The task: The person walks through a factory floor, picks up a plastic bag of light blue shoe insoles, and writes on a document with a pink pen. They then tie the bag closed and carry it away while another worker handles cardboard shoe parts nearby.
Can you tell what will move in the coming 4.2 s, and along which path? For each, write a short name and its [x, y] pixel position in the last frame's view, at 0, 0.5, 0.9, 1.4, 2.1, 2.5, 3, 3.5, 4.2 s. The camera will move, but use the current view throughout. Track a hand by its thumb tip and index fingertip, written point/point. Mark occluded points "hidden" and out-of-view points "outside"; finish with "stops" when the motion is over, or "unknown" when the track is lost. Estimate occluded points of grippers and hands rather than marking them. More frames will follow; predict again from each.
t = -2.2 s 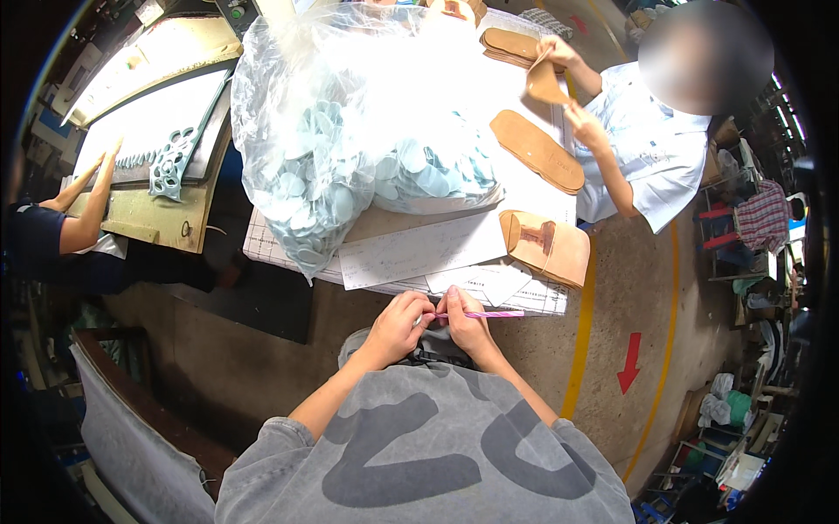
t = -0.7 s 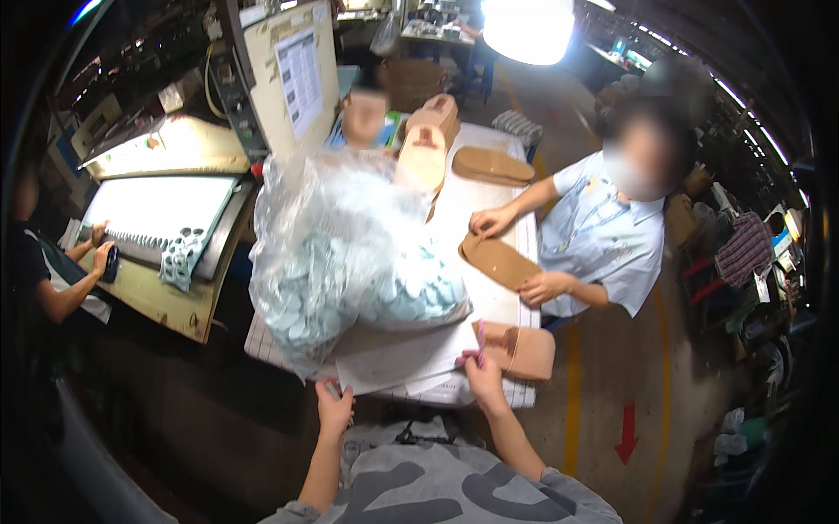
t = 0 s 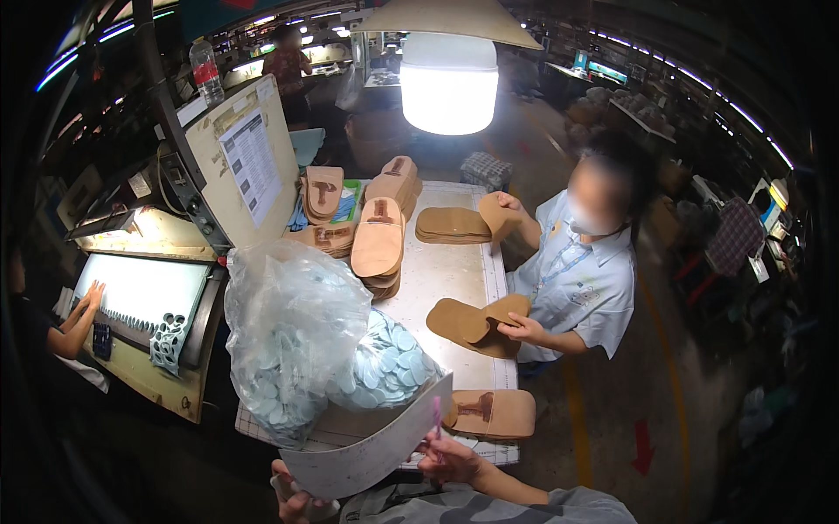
pink pen: [437, 422] [346, 349] [168, 168] [157, 98] [175, 53] [256, 164] [429, 347] [398, 385] [352, 405]
long white paper sheet: [374, 456] [234, 346] [148, 266] [174, 149] [188, 113] [176, 111] [156, 114] stops
small white handheld device: [304, 502] [226, 414] [140, 330] [157, 210] [173, 164] [177, 169] [292, 353] [284, 359] [342, 413]
large open plastic bag of light blue pieces: [296, 341] [296, 341] [296, 341] [296, 341] [296, 341] [296, 341] [308, 335] [279, 325] [288, 337]
small plastic bag of light blue pieces: [383, 364] [383, 364] [383, 364] [383, 364] [383, 364] [383, 364] [389, 385] [375, 377] [378, 383]
left hand: [299, 493]/[283, 472] [202, 383]/[211, 368] [116, 291]/[122, 288] [141, 170]/[147, 171] [155, 136]/[161, 134] [162, 138]/[172, 132] [310, 365]/[312, 322] [293, 355]/[291, 336] [351, 410]/[351, 399]
right hand: [433, 440]/[416, 448] [317, 371]/[311, 378] [187, 161]/[167, 139] [172, 94]/[172, 83] [178, 71]/[183, 69] [159, 98]/[170, 81] [416, 359]/[420, 340] [391, 393]/[395, 386] [365, 413]/[366, 405]

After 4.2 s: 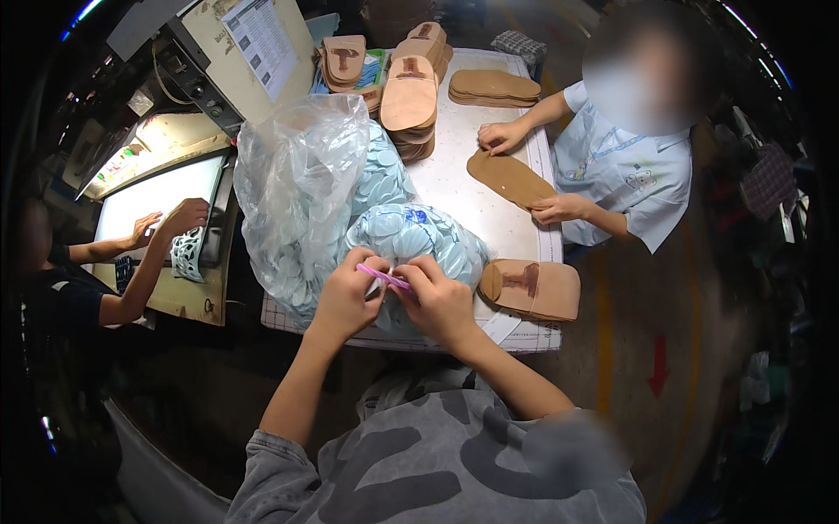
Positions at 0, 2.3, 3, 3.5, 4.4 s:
pink pen: [384, 276] [504, 239] [442, 271] [394, 294] [358, 304]
small white handheld device: [374, 287] [315, 303] [329, 330] [339, 349] [331, 350]
small plastic bag of light blue pieces: [413, 252] [411, 264] [412, 272] [411, 270] [416, 265]
small white paper label: [443, 333] [443, 333] [460, 309] [372, 320] hidden
left hand: [384, 283]/[384, 269] [326, 291]/[331, 287] [328, 330]/[341, 299] [349, 354]/[337, 281] [339, 324]/[353, 331]
right hand: [400, 285]/[400, 275] [491, 260]/[492, 252] [456, 332]/[450, 317] [410, 312]/[406, 294] [379, 318]/[378, 301]

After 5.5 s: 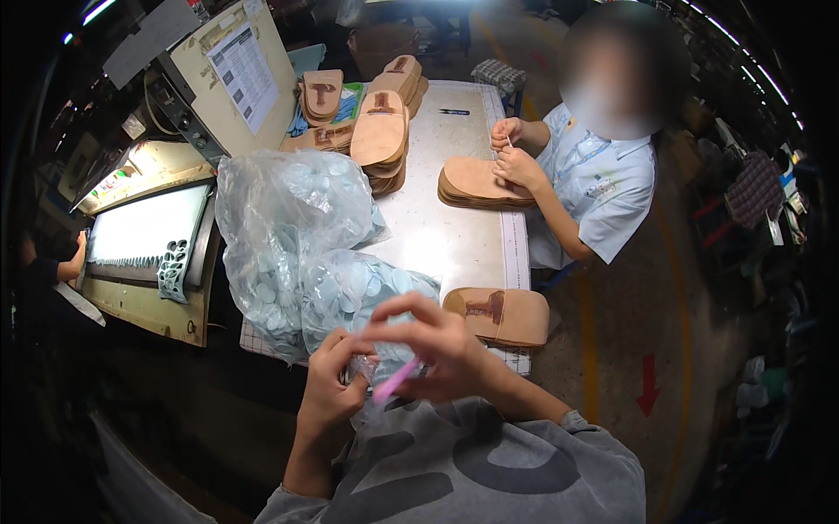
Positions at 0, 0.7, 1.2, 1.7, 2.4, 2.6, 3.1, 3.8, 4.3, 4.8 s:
pink pen: [397, 379] [416, 269] [343, 330] [361, 303] [358, 311] [367, 313] [347, 361] [329, 357] [368, 372] [360, 343]
small white handheld device: [347, 376] [285, 364] hidden hidden hidden [331, 365] hidden hidden [300, 330] [328, 383]
small plastic bag of light blue pieces: [367, 308] [361, 316] [374, 314] [373, 311] [372, 314] [372, 317] [368, 315] [370, 318] [374, 322] [381, 329]
left hand: [373, 374]/[375, 357] [301, 343]/[296, 333] [335, 346]/[337, 346] [359, 356]/[348, 315] [359, 355]/[322, 302] [347, 357]/[321, 306] [342, 353]/[336, 338] [321, 334]/[320, 335] [316, 314]/[316, 316] [353, 365]/[357, 365]
right hand: [377, 393]/[360, 348] [402, 301]/[397, 311] [354, 351]/[354, 332] [356, 325]/[357, 321] [352, 328]/[351, 336] [356, 336]/[345, 335] [364, 349]/[354, 341] [351, 355]/[354, 350] [389, 371]/[395, 367] [359, 361]/[360, 348]

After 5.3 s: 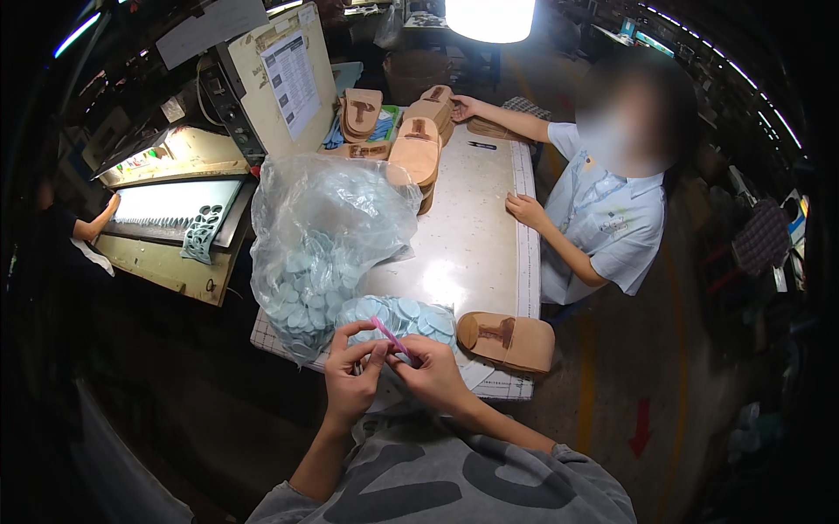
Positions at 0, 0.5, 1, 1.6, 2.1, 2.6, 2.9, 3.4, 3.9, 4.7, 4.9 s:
pink pen: [391, 338] [400, 336] [356, 378] [375, 356] [372, 360] [376, 392] [467, 348] [477, 382] [400, 237] [391, 135] [547, 221]
small white handheld device: hidden hidden hidden [371, 367] [367, 359] [362, 351] [350, 343] [333, 332] [319, 323] hidden hidden
large open plastic bag of light blue pieces: [324, 249] [324, 249] [324, 249] [324, 249] [324, 249] [324, 249] [324, 249] [317, 237] [303, 262] [295, 269] [289, 269]
small plastic bag of light blue pieces: [397, 334] [394, 340] [392, 343] [397, 331] [395, 330] [397, 331] [400, 346] [380, 347] stops
small plastic bag of light blue pieces with blue writing: hidden hidden hidden hidden hidden hidden hidden [371, 210] [371, 210] [358, 213] [420, 275]
small white paper label: [476, 373] [476, 373] [476, 373] [476, 373] [476, 373] [476, 373] [475, 375] [474, 378] [409, 245] [400, 182] [529, 286]
left hand: [384, 348]/[390, 342] [388, 374]/[386, 359] [371, 378]/[371, 368] [384, 353]/[380, 345] [379, 351]/[377, 340] [377, 339]/[370, 350] [378, 313]/[374, 312] [356, 247]/[356, 228] [324, 317]/[315, 313] [336, 322]/[326, 312] [321, 322]/[308, 312]
right hand: [387, 359]/[384, 349] [391, 365]/[385, 361] [388, 374]/[382, 369] [398, 361]/[397, 357] [391, 363]/[395, 360] [402, 378]/[399, 378] [457, 370]/[460, 358] [483, 386]/[475, 371] [395, 260]/[399, 251] [385, 175]/[383, 180] [510, 270]/[505, 268]

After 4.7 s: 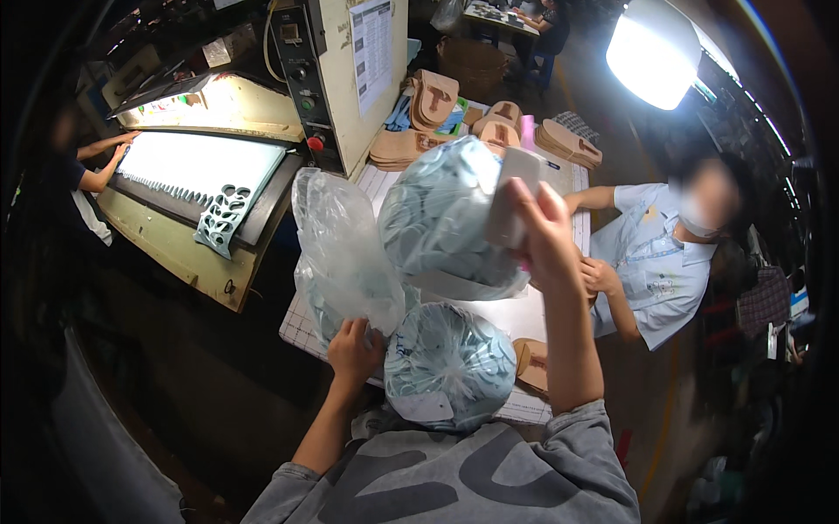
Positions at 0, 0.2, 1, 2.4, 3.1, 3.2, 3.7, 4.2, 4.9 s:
pink pen: [528, 141] [684, 280] [644, 402] [468, 396] [456, 402] stops
large open plastic bag of light blue pieces: [343, 269] [348, 271] [365, 268] stops
small plastic bag of light blue pieces: [448, 364] [448, 364] [444, 310] [442, 294] stops
small plastic bag of light blue pieces with blue writing: [456, 220] [521, 306] [545, 415] [467, 390] stops
small white paper label: [422, 407] [422, 407] [436, 345] [448, 335] stops
small white paper label: [515, 196] [643, 335] [612, 439] [500, 423] [497, 430] [495, 428] [490, 423] stops
left hand: [375, 334]/[365, 322] [367, 336]/[351, 322] [400, 287]/[400, 305] [466, 407]/[462, 401] [463, 405]/[465, 395] [463, 406]/[465, 395] [457, 412]/[459, 399] [457, 409]/[459, 395] [465, 411]/[464, 396]
right hand: [516, 186]/[500, 189] [644, 321]/[632, 316] [616, 441]/[602, 432] [476, 415]/[481, 406] stops

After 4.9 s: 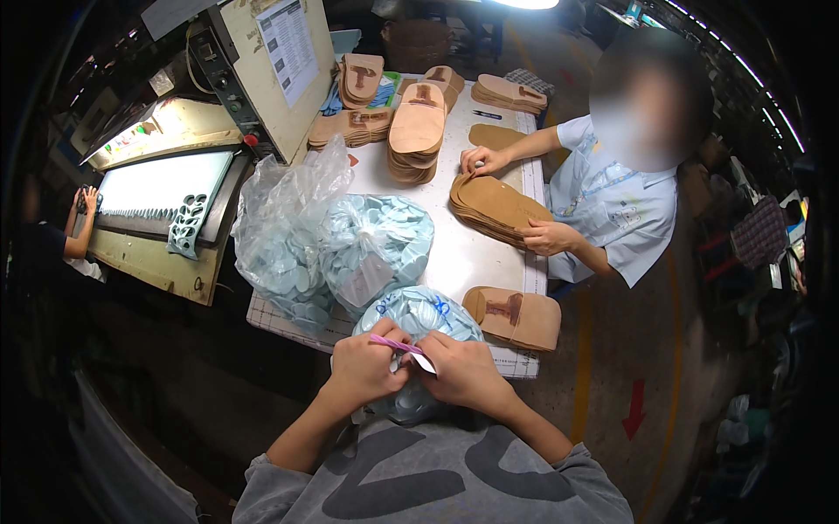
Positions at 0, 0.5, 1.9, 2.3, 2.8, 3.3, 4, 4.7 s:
pink pen: [396, 345] [405, 341] [400, 335] [401, 332] [400, 335] [403, 329] [407, 331] [396, 329]
small white paper label: [423, 362] [429, 361] [422, 359] [422, 359] [421, 357] [425, 353] [427, 352] [412, 346]
left hand: [409, 360]/[406, 345] [411, 358]/[406, 347] [409, 350]/[405, 343] [409, 352]/[409, 339] [401, 352]/[401, 346] [404, 353]/[397, 344] [400, 361]/[403, 350] [386, 361]/[392, 347]
right hand: [418, 366]/[425, 355] [422, 365]/[428, 353] [412, 357]/[419, 343] [410, 356]/[421, 342] [417, 363]/[422, 346] [415, 360]/[421, 342] [416, 360]/[420, 343] [407, 354]/[410, 339]

